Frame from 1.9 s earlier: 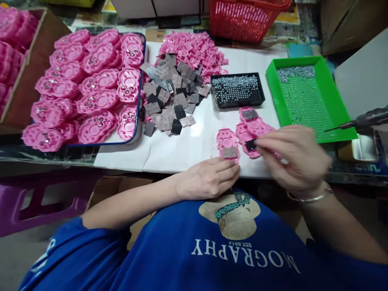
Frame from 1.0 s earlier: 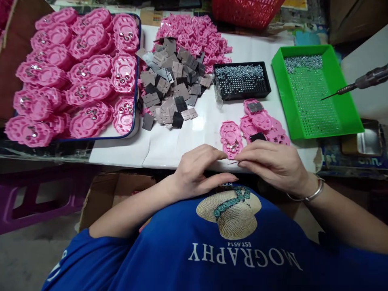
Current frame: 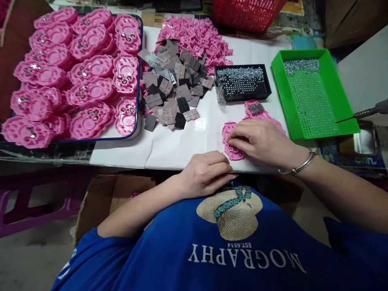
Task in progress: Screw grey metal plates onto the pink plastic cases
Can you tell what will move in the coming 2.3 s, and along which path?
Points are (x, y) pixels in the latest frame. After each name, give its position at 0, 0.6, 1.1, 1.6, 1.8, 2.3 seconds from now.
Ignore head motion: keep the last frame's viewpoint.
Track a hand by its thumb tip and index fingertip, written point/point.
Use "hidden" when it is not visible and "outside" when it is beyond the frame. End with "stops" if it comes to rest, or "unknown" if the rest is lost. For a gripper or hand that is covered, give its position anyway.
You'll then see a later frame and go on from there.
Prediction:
grey metal plate: hidden hidden (219, 150) (226, 188) (224, 196) (224, 186)
small silver button piece: hidden hidden (232, 134) (239, 172) (242, 183) (243, 169)
left hand: (237, 178)/(232, 176) (237, 178)/(232, 177) (233, 153)/(218, 145) (248, 176)/(241, 179) (252, 188)/(243, 192) (250, 173)/(244, 176)
right hand: (230, 139)/(231, 142) (227, 136)/(234, 139) (234, 133)/(235, 137) (241, 173)/(243, 172) (246, 184)/(243, 180) (247, 165)/(248, 169)

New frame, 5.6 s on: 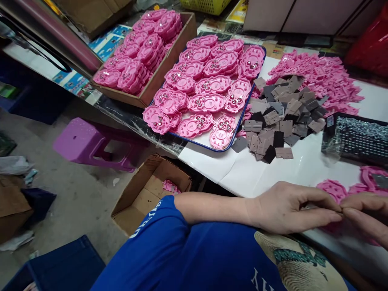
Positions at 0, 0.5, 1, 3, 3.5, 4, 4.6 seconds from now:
small silver button piece: (342, 213) (340, 210) hidden (345, 210) (347, 212) (350, 215) (347, 216)
left hand: (344, 220)/(344, 221) (346, 218)/(346, 222) (350, 218)/(347, 218) (347, 220)/(343, 217) (353, 216)/(346, 213) (352, 227)/(343, 220) (361, 233)/(341, 223)

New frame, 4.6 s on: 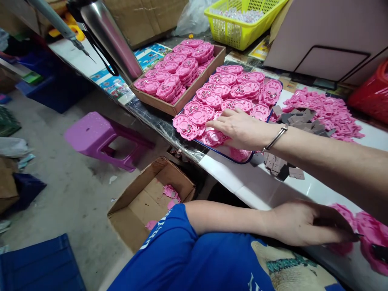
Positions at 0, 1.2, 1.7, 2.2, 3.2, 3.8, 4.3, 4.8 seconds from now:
pink plastic case with silver buttons: (215, 135) (272, 190) (291, 207) (287, 197) (283, 194) stops
small silver button piece: (359, 236) hidden hidden hidden (343, 232) (329, 225) (327, 225) (330, 227)
left hand: (373, 252)/(352, 244) outside outside outside (340, 265)/(349, 250) (321, 250)/(331, 241) (320, 249)/(328, 240) (317, 252)/(331, 243)
right hand: (223, 138)/(209, 128) (278, 205)/(279, 167) (288, 220)/(301, 189) (289, 208)/(308, 180) (350, 227)/(347, 230) (332, 218)/(324, 217) (330, 219)/(326, 218) (333, 220)/(331, 218)

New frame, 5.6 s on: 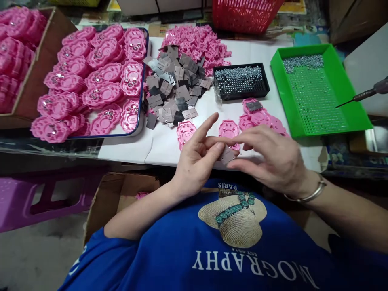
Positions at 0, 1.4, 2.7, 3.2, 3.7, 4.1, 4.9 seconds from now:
grey metal plate: (227, 157) (225, 173) hidden hidden hidden hidden hidden
left hand: (228, 145)/(219, 111) (220, 175)/(225, 139) (204, 182)/(233, 178) (204, 180)/(230, 179) (209, 179)/(232, 178) (221, 189)/(240, 186) (232, 178)/(247, 176)
right hand: (230, 161)/(233, 140) (235, 179)/(230, 170) unknown

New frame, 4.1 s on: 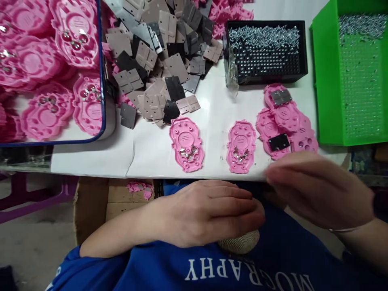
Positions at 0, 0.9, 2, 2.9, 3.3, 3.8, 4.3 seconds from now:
left hand: (241, 233)/(262, 221) (251, 208)/(266, 198) (248, 208)/(266, 199) (247, 206)/(267, 198) stops
right hand: (268, 177)/(260, 173) (239, 144)/(247, 150) (241, 144)/(242, 151) (240, 145)/(241, 155) (236, 145)/(238, 152) (238, 147)/(238, 155) (242, 145)/(238, 154)

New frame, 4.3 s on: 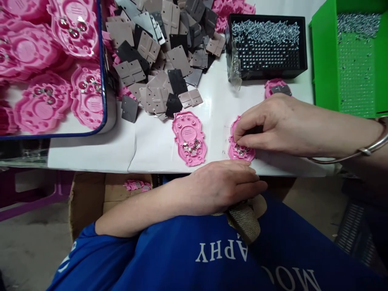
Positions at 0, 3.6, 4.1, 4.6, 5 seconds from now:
left hand: (252, 197)/(266, 189) (253, 193)/(262, 198) (250, 195)/(259, 197) (243, 191)/(260, 192) (247, 191)/(261, 192)
right hand: (244, 139)/(239, 148) (238, 144)/(245, 144) (235, 143)/(242, 146) (241, 142)/(241, 148) (239, 142)/(244, 148)

